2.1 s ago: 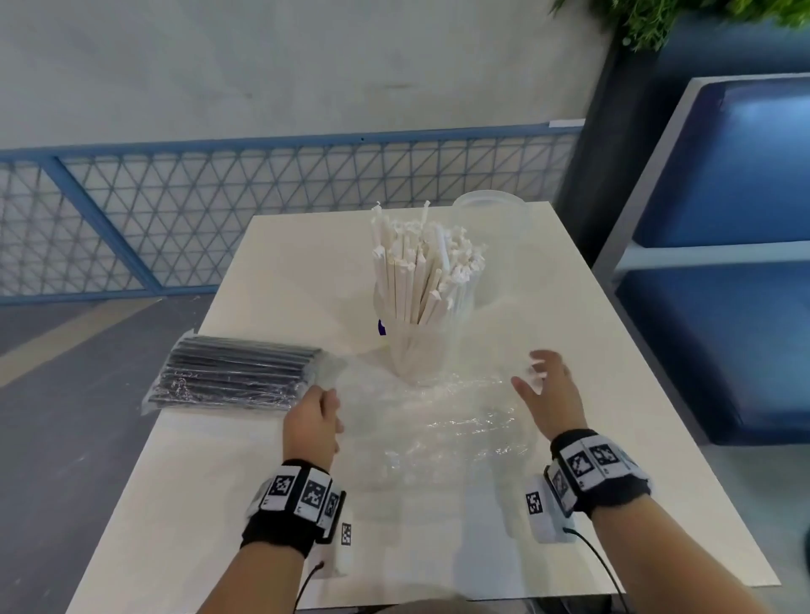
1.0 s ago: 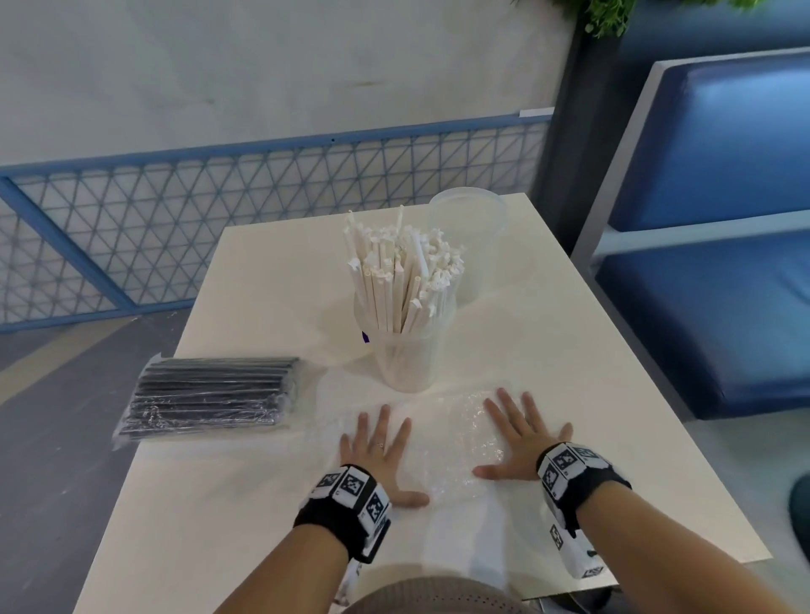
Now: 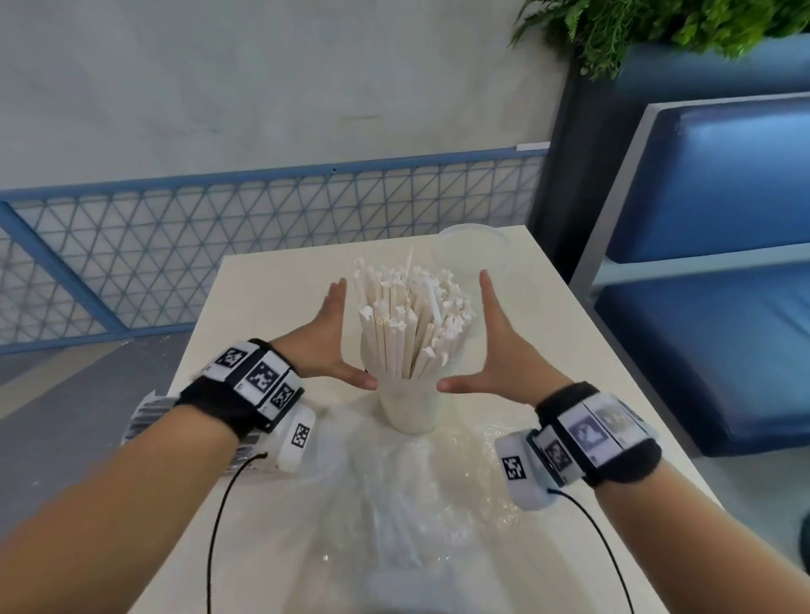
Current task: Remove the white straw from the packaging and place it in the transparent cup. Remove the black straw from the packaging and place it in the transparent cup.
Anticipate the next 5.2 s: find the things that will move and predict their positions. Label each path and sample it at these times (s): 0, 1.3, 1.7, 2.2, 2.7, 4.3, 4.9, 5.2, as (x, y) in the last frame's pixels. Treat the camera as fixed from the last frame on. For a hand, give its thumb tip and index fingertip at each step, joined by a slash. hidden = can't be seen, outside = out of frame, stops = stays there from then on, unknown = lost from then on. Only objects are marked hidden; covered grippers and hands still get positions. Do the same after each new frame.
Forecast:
bunch of white wrapped straws: (409, 329) (399, 318) (391, 315) stops
wide transparent plastic cup: (471, 266) (471, 266) (471, 266) (471, 266) hidden (505, 325) stops
plastic pack of black straws: (152, 418) (152, 418) (152, 418) (152, 418) (152, 418) (152, 418) (166, 440) (141, 424)
left hand: (385, 386)/(345, 278) (395, 354)/(379, 268) (398, 342)/(386, 295) (392, 349)/(356, 263) unknown
right hand: (434, 386)/(484, 272) (385, 338)/(441, 247) (382, 326)/(405, 278) (385, 315)/(413, 258) unknown

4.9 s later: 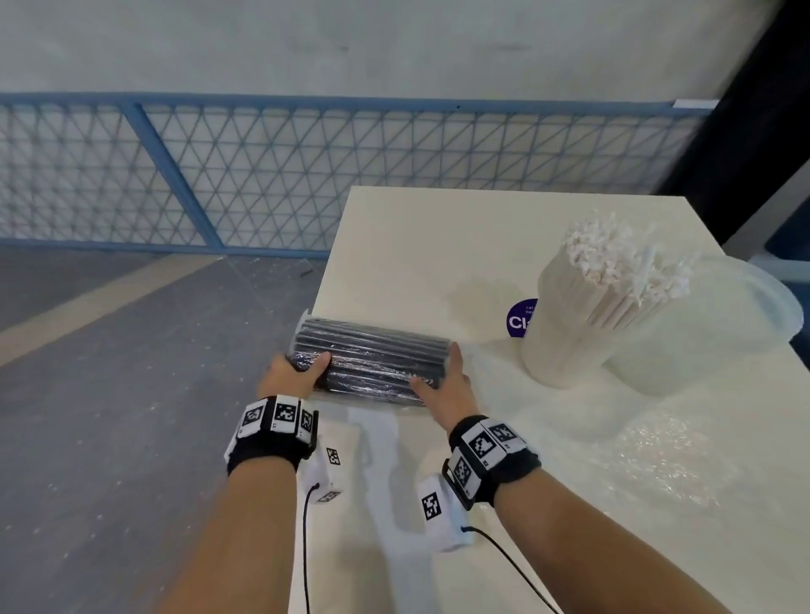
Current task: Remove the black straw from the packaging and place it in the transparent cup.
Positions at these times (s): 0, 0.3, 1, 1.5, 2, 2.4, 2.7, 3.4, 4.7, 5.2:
plastic pack of black straws: (372, 361) (384, 343) (500, 375) (772, 484) outside (795, 423) outside outside outside outside
left hand: (328, 355)/(298, 365) (331, 331)/(308, 328) (427, 312)/(437, 322) (699, 458)/(673, 401) outside/(752, 387) (724, 415)/(567, 340) (768, 441)/(629, 272) (745, 433)/(682, 375) (775, 424)/(745, 354) outside
right hand: (411, 375)/(452, 340) (418, 397)/(463, 325) (538, 444)/(538, 366) (764, 536)/(710, 490) outside/(772, 436) outside/(746, 410) outside outside (808, 335)/(807, 352) outside

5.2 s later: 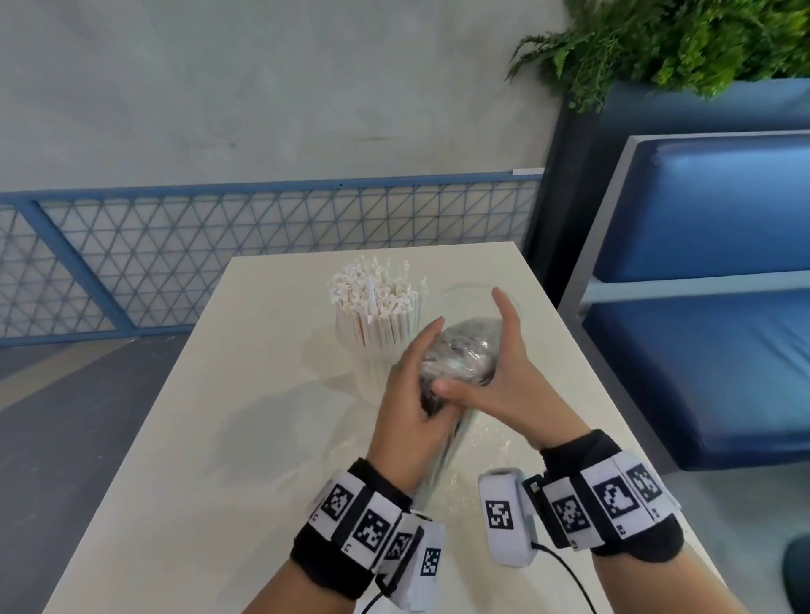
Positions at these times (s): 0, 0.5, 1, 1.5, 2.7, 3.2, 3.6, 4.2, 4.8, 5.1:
plastic pack of black straws: (452, 392) (483, 418) (442, 402) (438, 401) (442, 401) (430, 409) (435, 402) (403, 406) (414, 477) (415, 458)
left hand: (473, 386)/(444, 321) (498, 409)/(443, 307) (461, 395)/(419, 331) (441, 367)/(409, 326) (392, 332)/(395, 340) (407, 328)/(387, 327) (408, 336)/(397, 325) (406, 327)/(392, 297) (431, 369)/(429, 342) (405, 389)/(384, 382)
right hand: (435, 391)/(484, 291) (496, 371)/(489, 298) (489, 340)/(504, 309) (491, 346)/(498, 335) (498, 347)/(496, 348) (453, 399)/(477, 370) (428, 429)/(444, 350) (394, 465)/(418, 355) (406, 451)/(395, 373) (384, 431)/(396, 376)

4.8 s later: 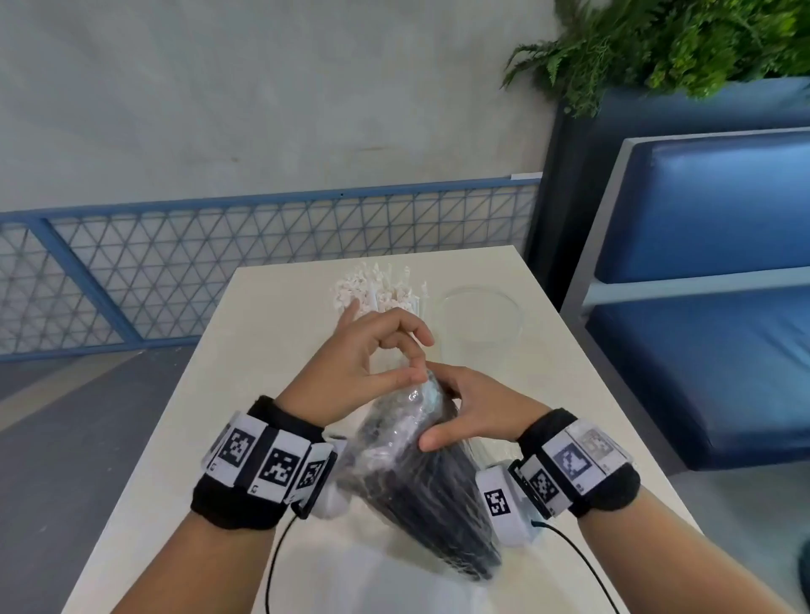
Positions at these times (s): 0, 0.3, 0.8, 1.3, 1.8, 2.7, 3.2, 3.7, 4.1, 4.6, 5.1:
plastic pack of black straws: (418, 475) (418, 457) (415, 457) (420, 458) (431, 423) (433, 393) (427, 400) (456, 385) (448, 385) (456, 399) (441, 399)
left hand: (431, 369)/(429, 343) (407, 389)/(387, 383) (398, 388)/(385, 377) (408, 380)/(386, 287) (441, 409)/(414, 359) (443, 392)/(417, 343) (443, 391)/(418, 342) (469, 389)/(440, 333) (458, 403)/(422, 345) (458, 414)/(441, 355) (447, 421)/(424, 362)
right hand: (410, 449)/(398, 375) (388, 431)/(399, 378) (379, 436)/(396, 388) (408, 405)/(418, 359) (456, 344)/(486, 323) (501, 294)/(498, 292) (437, 338)/(447, 337) (457, 264)/(461, 263) (475, 236)/(482, 221) (444, 301)/(449, 300) (458, 364)/(448, 312)

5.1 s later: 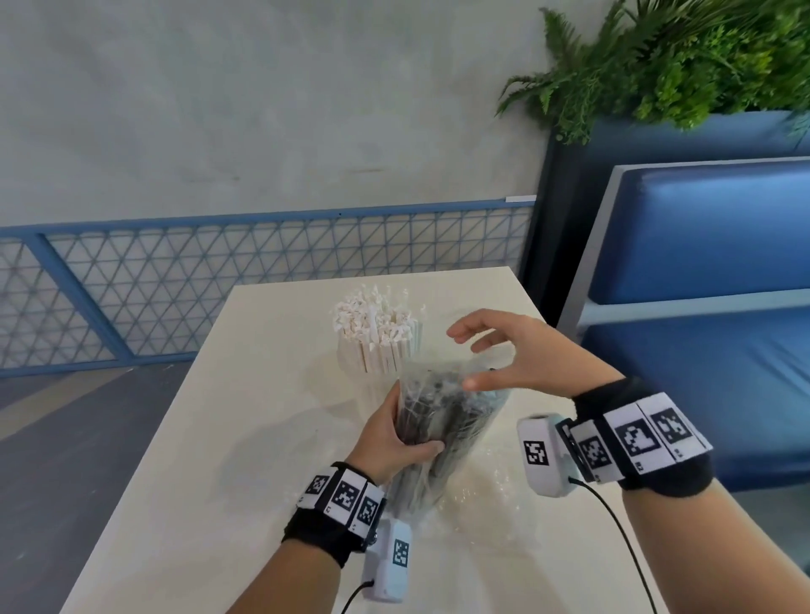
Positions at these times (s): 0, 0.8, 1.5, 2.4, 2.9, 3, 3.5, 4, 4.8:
plastic pack of black straws: (440, 424) (430, 419) (424, 418) (427, 416) (437, 410) (436, 410) (424, 410) (421, 417) (410, 413)
left hand: (446, 446)/(422, 385) (426, 387)/(376, 346) (417, 346)/(415, 351) (388, 373)/(399, 369) (447, 448)/(391, 361) (458, 446)/(397, 357) (444, 426)/(402, 375) (460, 454)/(402, 377) (431, 430)/(403, 388)
right hand: (459, 390)/(448, 337) (478, 340)/(478, 348) (441, 332)/(442, 327) (455, 298)/(456, 303) (453, 304)/(455, 306) (452, 306)/(454, 307) (522, 236)/(525, 217) (415, 412)/(405, 364) (415, 347)/(413, 349)

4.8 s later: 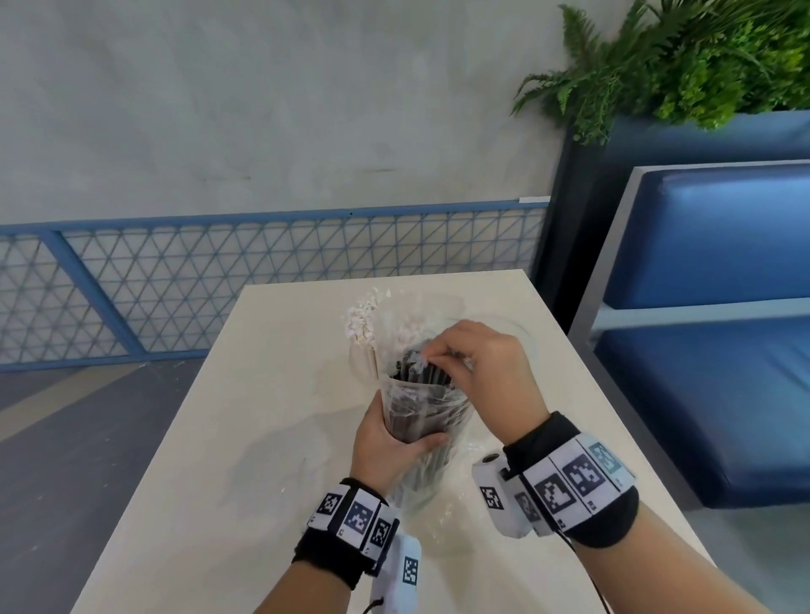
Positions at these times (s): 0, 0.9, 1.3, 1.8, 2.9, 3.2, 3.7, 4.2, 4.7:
handful of black wrapped straws: hidden (429, 360) (431, 350) (445, 362) (627, 261) (588, 262) (479, 353) stops
left hand: (444, 441)/(416, 397) (455, 443)/(414, 363) (454, 436)/(417, 371) (457, 405)/(413, 338) (411, 374)/(405, 354) (417, 370)/(405, 354) (423, 383)/(407, 359) (456, 458)/(429, 398) (451, 459)/(427, 407)
right hand: (431, 357)/(428, 360) (409, 382)/(433, 348) (409, 352)/(420, 331) (420, 359)/(424, 339) (617, 218)/(631, 222) (553, 242)/(595, 230) (474, 329)/(491, 308) (432, 424)/(430, 369) (418, 423)/(448, 415)

